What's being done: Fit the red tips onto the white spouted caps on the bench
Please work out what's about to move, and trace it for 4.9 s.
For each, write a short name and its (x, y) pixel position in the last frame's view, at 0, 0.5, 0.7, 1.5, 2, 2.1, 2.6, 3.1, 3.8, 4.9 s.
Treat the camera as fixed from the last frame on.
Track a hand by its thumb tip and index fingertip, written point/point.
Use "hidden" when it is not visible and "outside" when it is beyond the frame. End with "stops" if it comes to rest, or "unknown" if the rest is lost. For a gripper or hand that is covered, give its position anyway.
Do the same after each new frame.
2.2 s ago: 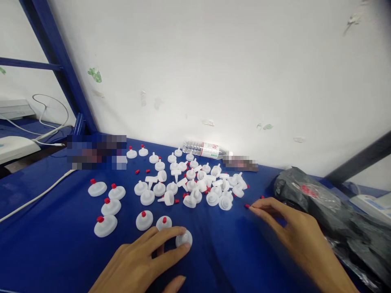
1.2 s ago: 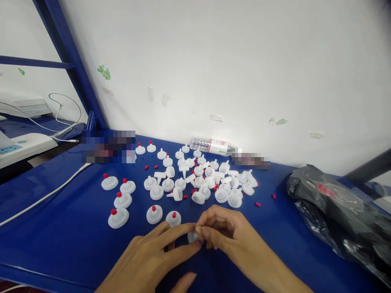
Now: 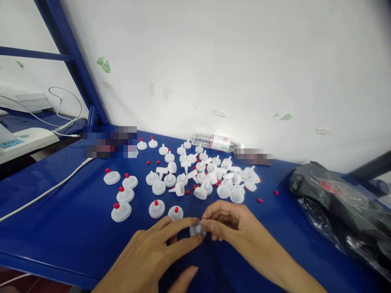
white spouted cap: (197, 230) (197, 230) (197, 230) (195, 232) (195, 231) (193, 226) (176, 209) (168, 211) stops
white spouted cap: (200, 193) (200, 193) (200, 193) (200, 193) (200, 193) (200, 193) (200, 193) (198, 209) (200, 219) (195, 219)
white cap with red tip: (157, 208) (157, 208) (157, 208) (157, 208) (157, 208) (157, 208) (144, 206) stops
white cap with red tip: (175, 213) (175, 213) (175, 213) (175, 213) (175, 213) (175, 213) (161, 208) (159, 204) stops
small red tip: (201, 222) (200, 223) (200, 224) (199, 226) (200, 227) (195, 221) (176, 204) (168, 205) stops
left hand: (183, 262)/(207, 239) (182, 260)/(206, 236) (182, 261)/(206, 237) (182, 259)/(206, 235) (182, 256)/(201, 237) (183, 248)/(200, 230) (173, 227)/(182, 212) (174, 238)/(189, 232) (183, 249)/(205, 228) (184, 250)/(206, 228)
right hand: (200, 225)/(202, 226) (202, 224)/(203, 228) (202, 224)/(204, 227) (201, 229)/(193, 231) (203, 229)/(191, 219) (207, 225)/(197, 212) (220, 204)/(215, 198) (206, 212)/(199, 207) (208, 218)/(206, 219) (204, 213)/(195, 219)

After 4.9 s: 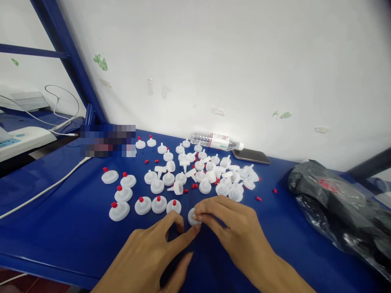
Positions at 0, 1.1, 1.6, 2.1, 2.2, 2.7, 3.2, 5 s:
white spouted cap: (194, 217) (181, 207) stops
white spouted cap: (222, 189) hidden (222, 190) (235, 233) (238, 223) (205, 236) (208, 237) (75, 201)
small red tip: (258, 199) (258, 199) (258, 199) (258, 199) (258, 199) (260, 196) (231, 209) (62, 193)
left hand: (182, 249)/(204, 227) (181, 252)/(198, 242) unknown
right hand: (202, 212)/(193, 217) (175, 212)/(173, 192) (220, 192)/(221, 186) (255, 247)/(236, 239) (268, 253)/(253, 229) (262, 196)/(261, 199) (245, 221)/(231, 212) (237, 191)/(235, 184)

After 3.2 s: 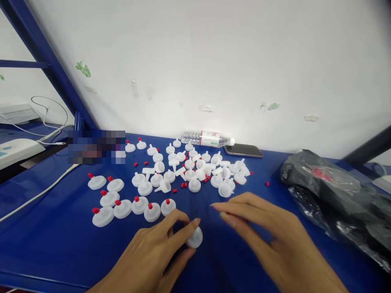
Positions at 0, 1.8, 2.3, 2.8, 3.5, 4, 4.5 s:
white spouted cap: (194, 237) (54, 210) (73, 205) stops
white spouted cap: (225, 189) (224, 189) (219, 203) (213, 211) (200, 225) (197, 225) (176, 227)
small red tip: (212, 206) (38, 203) (64, 199) stops
small red tip: (267, 184) (267, 184) (267, 184) (267, 184) (226, 206) (199, 220) hidden
left hand: (186, 242)/(204, 222) (47, 209)/(42, 202) unknown
right hand: (227, 217)/(213, 208) (225, 188)/(224, 180) (230, 214)/(217, 204) (270, 175)/(279, 182) (224, 209)/(224, 213) (202, 222)/(198, 227) (206, 198)/(199, 198)

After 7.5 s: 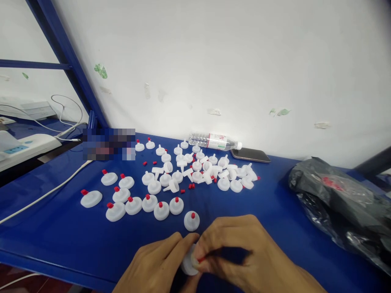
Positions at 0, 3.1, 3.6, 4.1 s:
white spouted cap: (224, 184) hidden (192, 252) (193, 250)
small red tip: (201, 260) (212, 213) stops

